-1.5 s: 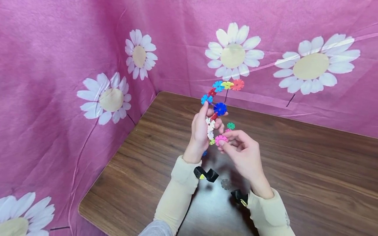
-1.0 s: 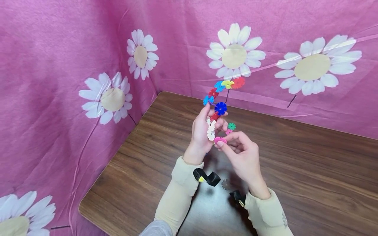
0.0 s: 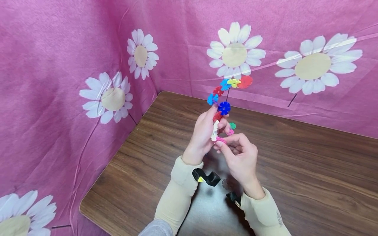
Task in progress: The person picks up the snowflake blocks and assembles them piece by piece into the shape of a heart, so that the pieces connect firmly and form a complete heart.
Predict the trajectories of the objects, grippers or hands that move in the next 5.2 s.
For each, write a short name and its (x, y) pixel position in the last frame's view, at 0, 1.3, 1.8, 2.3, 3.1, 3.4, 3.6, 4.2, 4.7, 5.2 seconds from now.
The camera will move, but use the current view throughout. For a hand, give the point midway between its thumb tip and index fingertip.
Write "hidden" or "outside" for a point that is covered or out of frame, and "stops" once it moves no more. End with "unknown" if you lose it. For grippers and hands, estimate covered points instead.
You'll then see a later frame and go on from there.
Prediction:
multicolored snowflake block chain: (224, 108) (224, 106) (224, 106) (235, 104) (252, 140) (251, 140) (255, 139) (263, 134) (255, 136) (250, 135)
pink snowflake block: (220, 140) (222, 140) (224, 139) (226, 135) (220, 144) (219, 139) (221, 135) (227, 129) (223, 138) (218, 134)
left hand: (226, 110) (227, 109) (228, 110) (239, 115) (245, 134) (241, 126) (239, 121) (238, 122) (242, 129) (236, 120)
right hand: (225, 143) (226, 141) (229, 140) (229, 137) (289, 127) (285, 133) (290, 132) (296, 129) (289, 129) (283, 130)

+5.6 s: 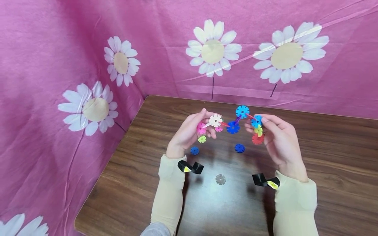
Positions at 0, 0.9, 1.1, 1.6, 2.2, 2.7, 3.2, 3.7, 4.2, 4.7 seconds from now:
multicolored snowflake block chain: (233, 127) (233, 128) (231, 126) (230, 117) (250, 109) (251, 103) (246, 105) (243, 103) (240, 102) (239, 103)
left hand: (217, 114) (220, 119) (219, 118) (218, 111) (235, 112) (243, 114) (239, 116) (237, 115) (235, 113) (231, 112)
right hand: (264, 118) (263, 117) (264, 116) (286, 122) (228, 127) (239, 126) (237, 129) (236, 129) stops

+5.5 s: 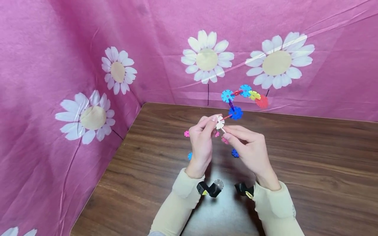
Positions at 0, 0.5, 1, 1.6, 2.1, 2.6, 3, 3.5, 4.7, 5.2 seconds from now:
multicolored snowflake block chain: (236, 113) (236, 112) (226, 109) (218, 116) (215, 116) (216, 116) (213, 115) (213, 113) (217, 112) (221, 112)
pink snowflake block: (226, 140) (228, 138) (217, 133) (202, 129) (199, 128) (199, 128) (197, 128) (197, 127) (202, 127) (208, 128)
light blue snowflake block: (190, 156) (190, 156) (190, 156) (190, 156) (190, 156) (190, 156) hidden hidden (207, 144) (210, 138)
left hand: (223, 117) (224, 119) (215, 113) (210, 110) (206, 108) (205, 109) (203, 108) (202, 107) (205, 107) (209, 106)
right hand: (228, 133) (229, 132) (225, 135) (227, 137) (246, 135) (214, 156) (195, 163) (199, 166) (211, 149) (215, 140)

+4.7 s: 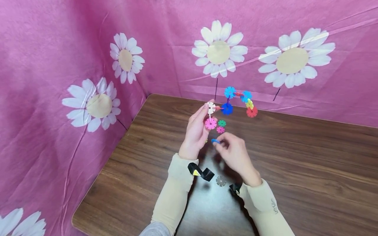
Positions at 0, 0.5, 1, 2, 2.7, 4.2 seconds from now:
multicolored snowflake block chain: (227, 109) (232, 108) (231, 106) (232, 106) (228, 104) (219, 103)
pink snowflake block: (211, 123) (217, 125) (218, 125) (220, 128) (218, 128) (213, 127)
light blue snowflake block: (215, 140) (220, 134) (222, 135) (221, 136) (222, 137) (219, 135)
left hand: (215, 103) (219, 102) (219, 103) (221, 109) (217, 109) (208, 104)
right hand: (219, 146) (223, 137) (225, 136) (226, 138) (226, 137) (222, 135)

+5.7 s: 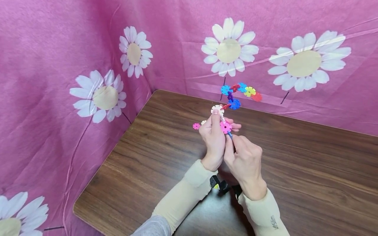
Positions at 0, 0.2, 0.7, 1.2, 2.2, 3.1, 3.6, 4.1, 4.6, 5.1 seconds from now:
multicolored snowflake block chain: (234, 104) (233, 104) (233, 104) (230, 105) (206, 108) (215, 110) (212, 106) (210, 104) (212, 105) (214, 105)
pink snowflake block: (226, 127) (225, 127) (225, 127) (220, 127) (193, 124) (201, 126) (201, 125) (203, 124) (203, 125) (207, 129)
light blue snowflake block: (230, 135) (229, 135) (229, 135) (226, 135) (192, 133) (201, 135) (204, 135) (206, 134) (207, 135) (211, 136)
yellow snowflake block: hidden hidden (203, 139) (204, 142) (207, 145) (224, 160) (213, 143) (212, 141) (213, 142) (216, 141)
left hand: (229, 115) (228, 115) (229, 115) (223, 104) (196, 97) (205, 100) (200, 98) (197, 98) (201, 103) (201, 105)
right hand: (232, 140) (232, 139) (231, 137) (227, 135) (213, 147) (228, 160) (217, 143) (217, 141) (218, 141) (220, 141)

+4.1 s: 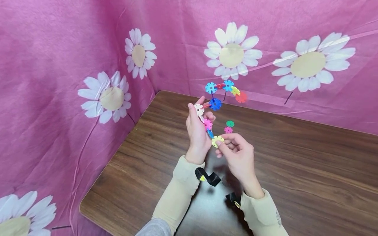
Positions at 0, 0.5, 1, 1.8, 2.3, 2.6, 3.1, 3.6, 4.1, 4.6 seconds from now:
multicolored snowflake block chain: (215, 104) (217, 105) (219, 106) (206, 101) (212, 103) (216, 105) (220, 106) (223, 107) (228, 110) (230, 114)
pink snowflake block: (208, 125) (208, 125) (213, 129) (200, 121) (204, 123) (208, 124) (210, 126) (212, 126) stops
light blue snowflake block: (211, 134) (212, 135) (216, 136) (204, 129) (208, 131) (212, 132) (214, 134) (214, 135) (214, 137) (212, 138)
yellow snowflake block: (217, 141) (219, 142) (221, 141) (208, 135) (213, 137) (216, 140) (218, 141) (218, 142) (216, 145) (213, 146)
gray snowflake block: hidden hidden hidden (226, 180) (225, 175) (223, 150) (229, 150) (232, 150) (229, 153) (222, 155)
left hand: (202, 99) (206, 104) (207, 105) (195, 98) (200, 99) (206, 100) (209, 101) (212, 101) (219, 101) (222, 103)
right hand: (222, 142) (223, 142) (225, 141) (231, 182) (231, 176) (229, 153) (234, 151) (235, 152) (231, 154) (226, 157)

